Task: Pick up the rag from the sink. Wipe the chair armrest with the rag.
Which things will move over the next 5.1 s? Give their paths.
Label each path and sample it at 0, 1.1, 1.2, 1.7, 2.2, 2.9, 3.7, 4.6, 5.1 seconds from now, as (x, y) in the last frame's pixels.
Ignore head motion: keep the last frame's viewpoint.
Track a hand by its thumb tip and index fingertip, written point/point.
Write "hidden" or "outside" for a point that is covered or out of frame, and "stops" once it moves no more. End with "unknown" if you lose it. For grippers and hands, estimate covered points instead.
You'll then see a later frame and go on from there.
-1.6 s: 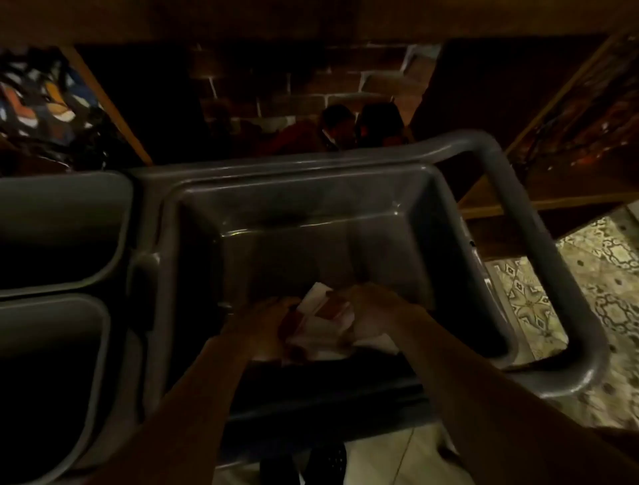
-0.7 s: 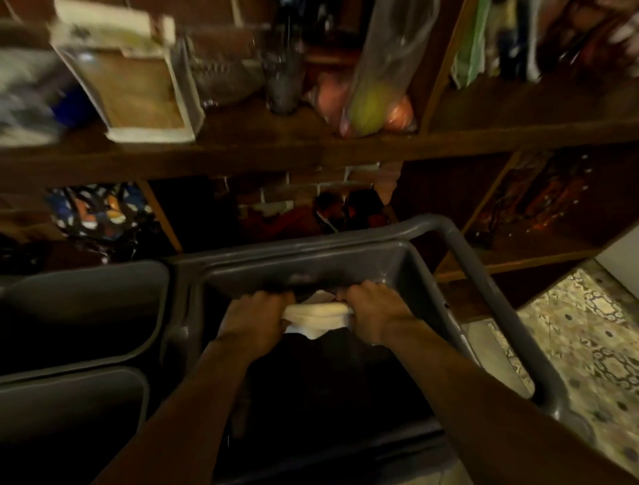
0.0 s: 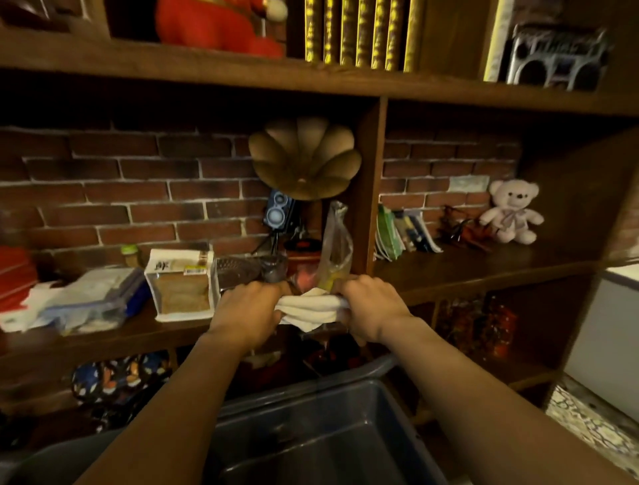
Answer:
white rag with pink stripes: (313, 308) outside outside outside outside outside outside outside outside
left hand: (283, 309)/(290, 296) (598, 360)/(615, 353) outside outside outside outside outside outside outside
right hand: (338, 308)/(335, 293) outside outside outside outside outside outside outside outside

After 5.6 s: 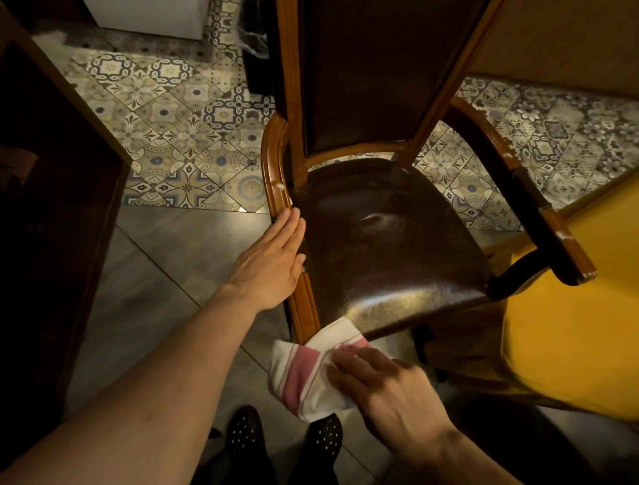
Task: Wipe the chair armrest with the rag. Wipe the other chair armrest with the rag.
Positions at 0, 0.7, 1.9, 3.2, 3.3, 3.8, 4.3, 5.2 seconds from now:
white rag with pink stripes: (319, 370) (374, 213) (257, 145) (265, 177) (272, 184) (312, 180) (437, 65) outside
left hand: (303, 250)/(301, 213) (308, 251)/(300, 213) (325, 251)/(295, 216) (285, 222)/(259, 185) (282, 222)/(251, 175) (289, 189)/(295, 170) (416, 55)/(433, 32) outside
right hand: (353, 403)/(328, 375) (416, 219)/(408, 206) (294, 161)/(255, 136) (297, 206)/(257, 180) (303, 210)/(263, 188) (337, 179)/(320, 158) (463, 103)/(460, 41) outside

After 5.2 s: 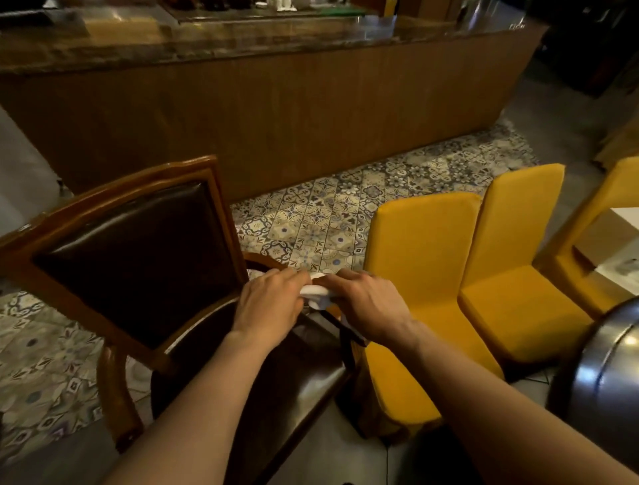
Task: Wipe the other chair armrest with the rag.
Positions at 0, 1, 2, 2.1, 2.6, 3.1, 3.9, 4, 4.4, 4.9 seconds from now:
white rag with pink stripes: (316, 293) (335, 299) (339, 322) (343, 326) (359, 338) (352, 332) (336, 320) (337, 319) (343, 313) (305, 257)
left hand: (304, 297)/(309, 278) (334, 305)/(331, 295) (333, 293)/(330, 279) stops
right hand: (328, 298)/(316, 277) (343, 315)/(337, 298) (360, 341)/(346, 312) (365, 345)/(352, 316) (390, 356)/(373, 332) (371, 358)/(362, 328) (351, 335)/(337, 304) (353, 337)/(337, 306) (361, 310)/(348, 291) (327, 254)/(309, 239)

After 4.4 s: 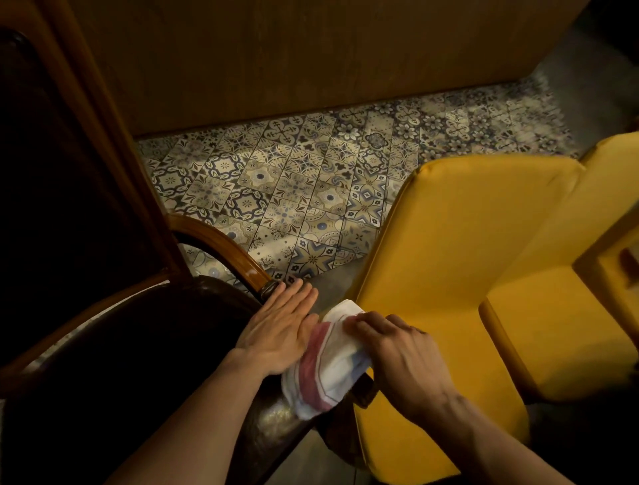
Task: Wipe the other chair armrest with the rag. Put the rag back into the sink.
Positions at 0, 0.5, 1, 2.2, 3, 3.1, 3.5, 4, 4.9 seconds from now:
white rag with pink stripes: (329, 360) (268, 250) (242, 284) (233, 277) (276, 298) (299, 287) (239, 85) hidden hidden
left hand: (314, 312)/(315, 282) (319, 316)/(313, 282) (319, 314)/(310, 285) (322, 315)/(312, 285) (276, 300)/(267, 271) (255, 280)/(263, 254) (172, 70)/(168, 8) unknown
right hand: (364, 357)/(344, 319) (314, 249)/(281, 214) (276, 282)/(235, 283) (266, 268)/(223, 271) (298, 274)/(273, 260) (297, 270)/(277, 249) (335, 87)/(318, 76) unknown

